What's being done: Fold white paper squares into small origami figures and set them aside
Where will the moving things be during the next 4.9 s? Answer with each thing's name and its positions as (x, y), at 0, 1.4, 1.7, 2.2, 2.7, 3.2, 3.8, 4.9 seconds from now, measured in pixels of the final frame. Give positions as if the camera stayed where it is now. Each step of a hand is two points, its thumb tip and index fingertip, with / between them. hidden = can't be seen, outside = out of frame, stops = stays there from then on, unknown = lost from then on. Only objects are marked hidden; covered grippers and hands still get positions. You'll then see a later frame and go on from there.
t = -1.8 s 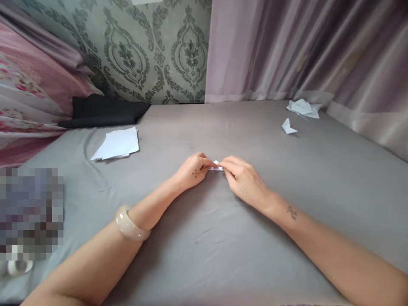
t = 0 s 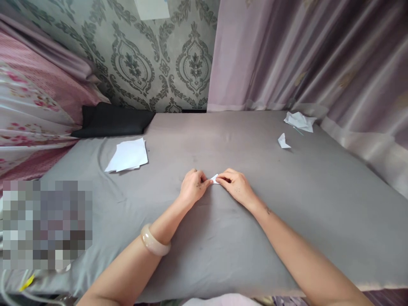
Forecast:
small white folded paper boat: (215, 179) (226, 172) (226, 180) (227, 178) (226, 176) (224, 170) (222, 171) (227, 184)
left hand: (211, 181)/(206, 184) (222, 178)/(219, 177) (226, 179)/(223, 177) (226, 175)/(223, 178) (225, 175)/(224, 178) (222, 174)/(223, 171) (220, 174)/(220, 171) (225, 182)/(219, 191)
right hand: (217, 179)/(214, 180) (226, 174)/(225, 166) (227, 177)/(228, 164) (228, 175)/(224, 177) (234, 169)/(229, 171) (231, 174)/(228, 175) (226, 177)/(224, 178) (233, 183)/(232, 191)

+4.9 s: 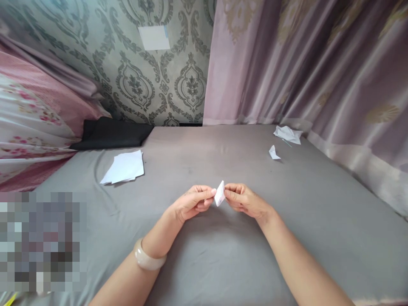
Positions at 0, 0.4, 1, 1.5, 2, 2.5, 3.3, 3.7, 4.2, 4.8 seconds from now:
small white folded paper boat: (219, 194) (218, 195) (217, 186) (217, 187) (215, 189) (215, 190) (216, 189) (216, 191) (209, 187) (213, 187)
left hand: (217, 192)/(212, 202) (218, 194)/(213, 200) (217, 190)/(213, 190) (217, 187)/(217, 184) (215, 183)/(214, 187) (215, 184)/(212, 189) (215, 181)/(213, 193) (218, 184)/(219, 178) (211, 182)/(211, 184) (214, 188)/(218, 185)
right hand: (224, 193)/(224, 200) (224, 194)/(222, 202) (219, 190)/(223, 189) (218, 189)/(219, 185) (215, 187)/(214, 191) (212, 191)/(210, 200) (211, 193)/(210, 202) (212, 193)/(213, 202) (215, 191)/(212, 183) (219, 188)/(213, 187)

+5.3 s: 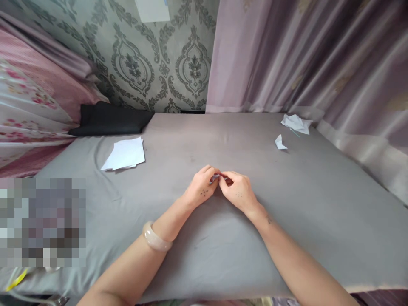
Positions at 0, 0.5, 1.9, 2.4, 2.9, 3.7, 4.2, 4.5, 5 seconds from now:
left hand: (217, 178)/(222, 176) (216, 179)/(222, 177) (209, 179)/(216, 174) (209, 181)/(216, 180) (205, 180)/(216, 182) (205, 178)/(207, 182) (208, 177)/(208, 179) (207, 174)/(205, 179) (208, 173)/(205, 174)
right hand: (222, 178)/(217, 175) (222, 177)/(217, 176) (224, 179)/(218, 182) (224, 185)/(212, 175) (225, 184)/(217, 185) (216, 184)/(215, 181) (215, 177)/(216, 181) (214, 175)/(221, 179) (214, 178)/(222, 179)

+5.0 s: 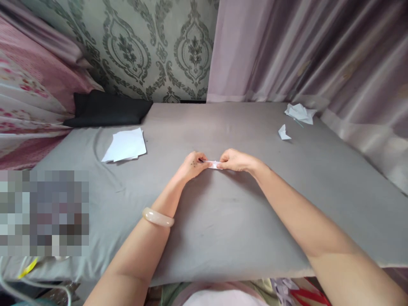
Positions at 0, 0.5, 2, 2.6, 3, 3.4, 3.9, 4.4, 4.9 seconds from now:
small white folded paper boat: (213, 165) (219, 158) (214, 165) (214, 162) (213, 161) (213, 162) (206, 164) (215, 161) (219, 163)
left hand: (212, 164)/(209, 165) (218, 160)/(216, 157) (212, 156)/(211, 161) (218, 159)/(213, 165) (214, 154)/(211, 165) (214, 153)/(213, 162) (205, 149)/(203, 160) (217, 155)/(212, 154) (219, 159)/(218, 156)
right hand: (218, 169)/(226, 170) (216, 164)/(216, 169) (213, 170)/(210, 174) (212, 171)/(211, 174) (211, 171)/(208, 175) (209, 172)/(206, 177) (208, 174)/(203, 179) (218, 172)/(214, 177) (217, 165)/(217, 170)

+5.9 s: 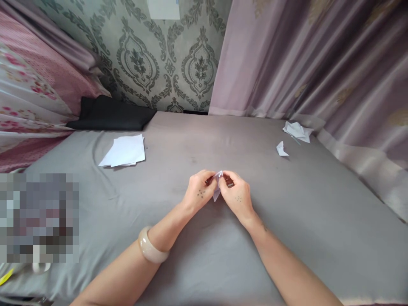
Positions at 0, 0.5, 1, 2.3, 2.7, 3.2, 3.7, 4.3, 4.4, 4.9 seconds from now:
small white folded paper boat: (218, 185) (217, 186) (217, 184) (217, 184) (220, 177) (213, 178) (215, 182) stops
left hand: (217, 178)/(221, 177) (219, 176)/(221, 180) (217, 178)/(221, 180) (217, 176)/(218, 181) (220, 181)/(222, 178) (207, 172)/(211, 171) (210, 172)/(214, 173) (211, 174)/(214, 175) stops
right hand: (221, 177)/(218, 175) (221, 175)/(218, 176) (222, 177)/(215, 178) (223, 176)/(216, 174) (231, 173)/(226, 171) (218, 181)/(216, 180) (212, 185)/(209, 190) (214, 182)/(214, 195) (214, 182)/(214, 196) (216, 181)/(213, 189)

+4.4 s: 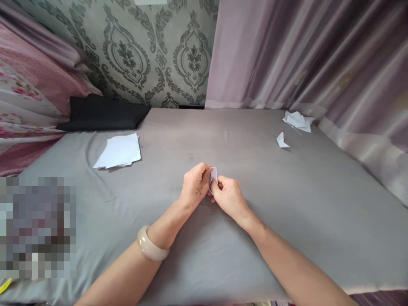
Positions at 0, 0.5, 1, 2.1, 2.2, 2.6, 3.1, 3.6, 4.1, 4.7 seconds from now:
left hand: (209, 170)/(213, 173) (210, 170)/(213, 175) (210, 173)/(213, 175) (214, 174)/(214, 180) (214, 175)/(213, 182) (214, 177)/(211, 188) (211, 174)/(212, 176) (204, 169)/(207, 166) (206, 168)/(209, 169) (217, 176)/(215, 170)
right hand: (213, 179)/(213, 193) (215, 177)/(212, 186) (214, 179)/(215, 191) (216, 176)/(214, 182) (216, 176)/(215, 183) (219, 176)/(216, 182) (215, 176)/(213, 182) (215, 177)/(211, 179) (221, 176)/(219, 172) (219, 175)/(214, 177)

